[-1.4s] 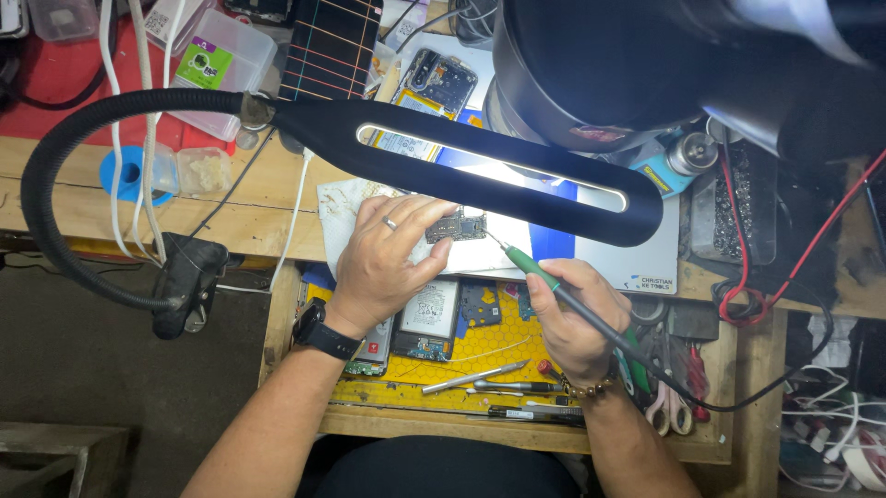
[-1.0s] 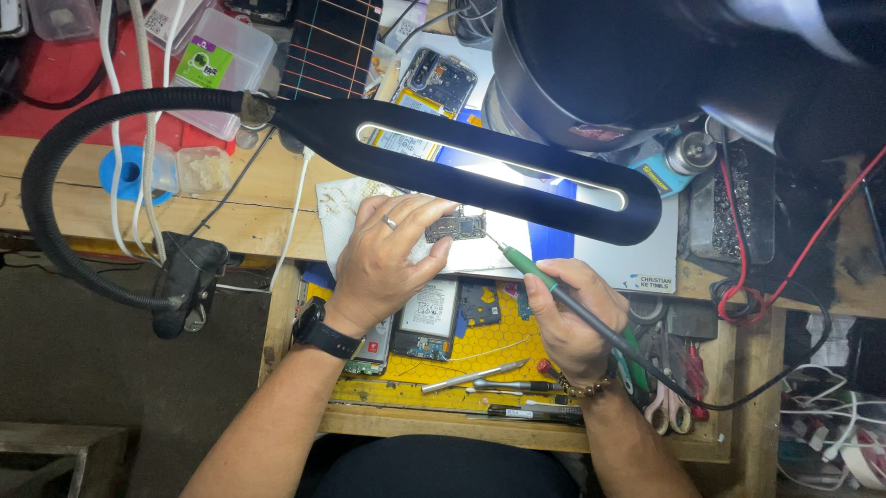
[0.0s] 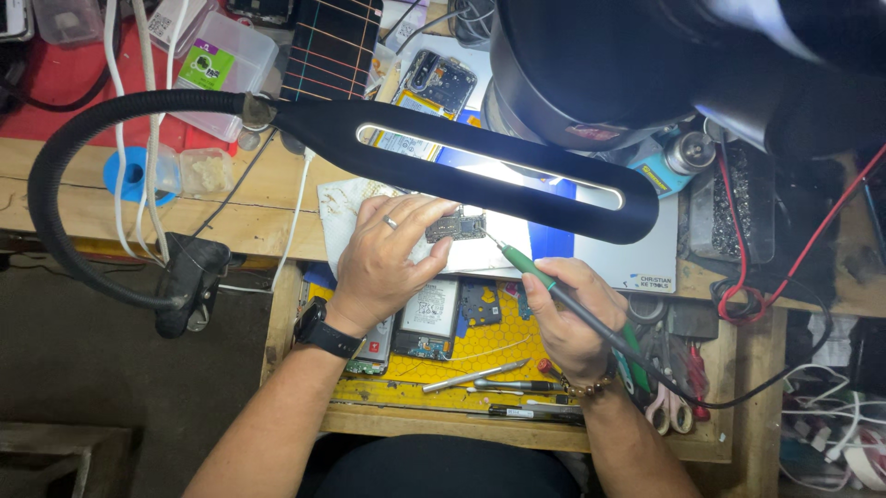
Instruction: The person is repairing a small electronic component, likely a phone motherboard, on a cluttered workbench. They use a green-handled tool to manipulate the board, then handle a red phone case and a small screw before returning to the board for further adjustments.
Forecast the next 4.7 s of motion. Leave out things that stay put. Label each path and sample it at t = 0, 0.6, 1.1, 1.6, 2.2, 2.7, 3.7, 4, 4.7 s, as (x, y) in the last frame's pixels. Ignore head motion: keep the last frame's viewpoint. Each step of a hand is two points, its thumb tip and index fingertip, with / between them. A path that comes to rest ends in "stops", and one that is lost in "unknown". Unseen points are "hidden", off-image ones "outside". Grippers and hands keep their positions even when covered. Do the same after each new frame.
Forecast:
green-handled soldering iron: (555, 289) (555, 288) (553, 287) (557, 288) (571, 287) (567, 275) (569, 311) (567, 307) (563, 307)
small phone motherboard: (455, 227) (457, 227) (456, 229) (462, 236) (473, 244) (471, 237) (468, 254) stops
left hand: (450, 243)/(451, 205) (449, 243)/(453, 205) (448, 246)/(453, 206) (449, 253)/(459, 215) (463, 259)/(473, 228) (463, 251)/(468, 221) (454, 272)/(469, 237) stops
right hand: (528, 272)/(542, 263) (528, 272)/(544, 262) (528, 272)/(544, 262) (534, 275)/(551, 264) (544, 275)/(560, 269) (543, 267)/(557, 263) (539, 298)/(552, 285) stops

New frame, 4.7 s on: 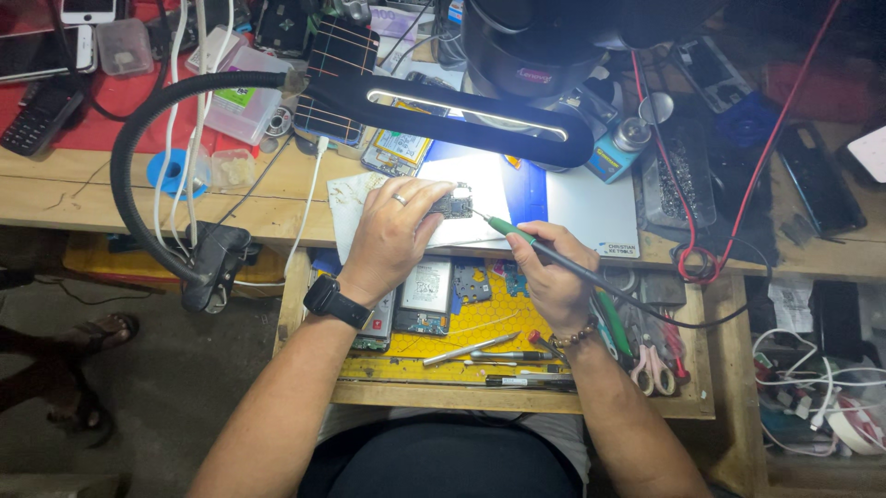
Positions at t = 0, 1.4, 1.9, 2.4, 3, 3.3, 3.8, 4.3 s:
green-handled soldering iron: (536, 245) (542, 240) (543, 245) (541, 243) (536, 240) (534, 244) (533, 245) (619, 256)
left hand: (439, 219)/(450, 187) (411, 291)/(426, 256) unknown
right hand: (513, 235)/(523, 225) (522, 234)/(533, 223) (520, 237)/(530, 226) (519, 237)/(529, 226) (514, 234)/(524, 223) (510, 236)/(521, 225) (509, 239)/(520, 228) (600, 239)/(609, 234)

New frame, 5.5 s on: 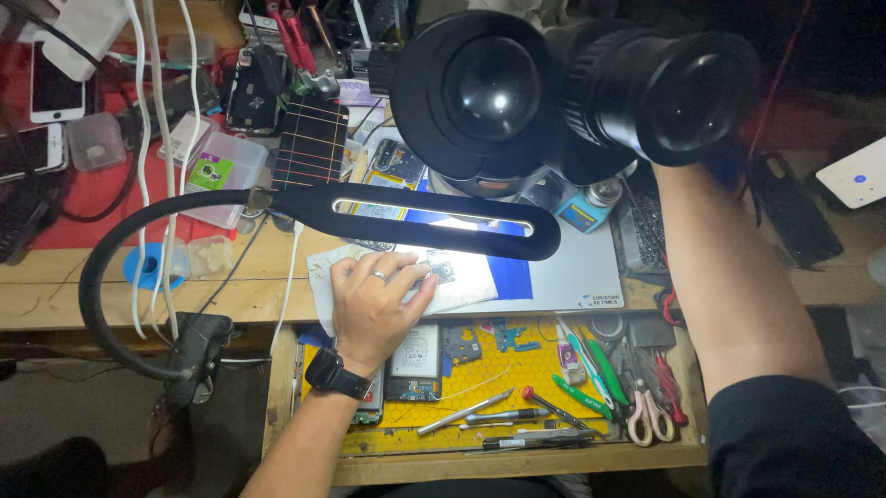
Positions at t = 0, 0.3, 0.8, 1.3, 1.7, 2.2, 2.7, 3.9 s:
right hand: (626, 75)/(629, 56) (631, 65)/(635, 48) (610, 48)/(614, 35) (637, 115)/(631, 109) (688, 284)/(687, 237) (537, 406)/(533, 381) outside (455, 316)/(464, 292)

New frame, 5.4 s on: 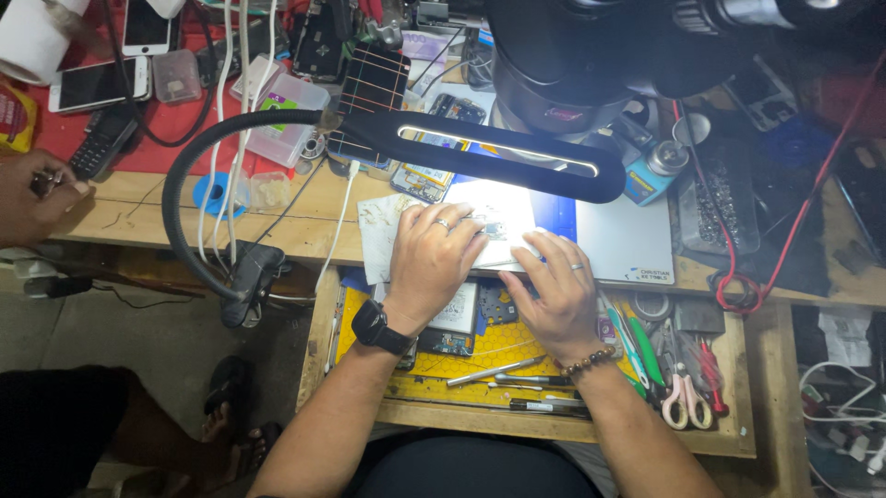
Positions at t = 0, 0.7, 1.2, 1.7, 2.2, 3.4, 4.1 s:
thin solder wire: (504, 349) (504, 349) (504, 349) (504, 349) (504, 349) (514, 311) (493, 285)
left hand: (483, 240)/(476, 227) (479, 242)/(485, 228) (490, 277)/(486, 243) (481, 261)/(474, 225) (469, 244)/(475, 215) stops
right hand: (503, 275)/(516, 251) outside/(865, 479) (511, 298)/(525, 268) (514, 254)/(540, 217) (504, 243)/(511, 216) (494, 350)/(493, 341) (489, 316)/(481, 298)

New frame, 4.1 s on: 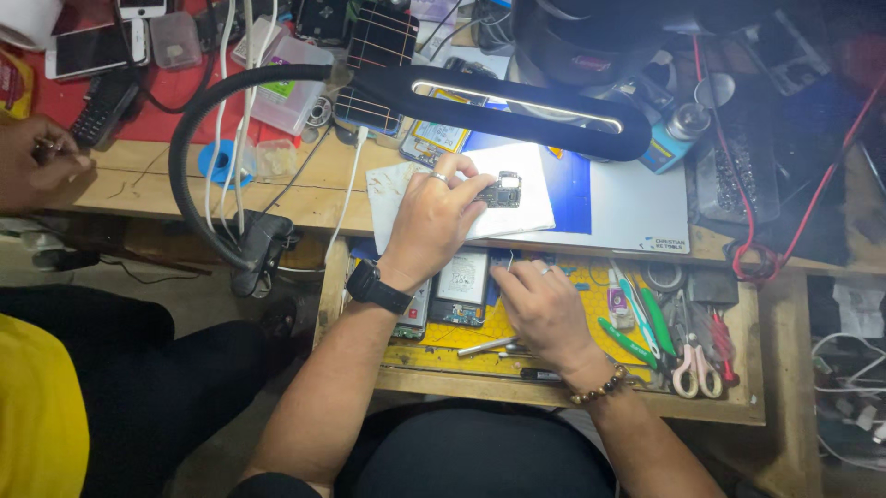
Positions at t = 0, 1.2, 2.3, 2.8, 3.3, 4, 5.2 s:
thin solder wire: (509, 259) hidden (522, 283) stops
right hand: (505, 290)/(497, 271) (496, 288)/(485, 262) (546, 351)/(549, 333) (542, 356)/(547, 344) (542, 355)/(547, 342) (520, 258)/(536, 204) (520, 259)/(554, 208)

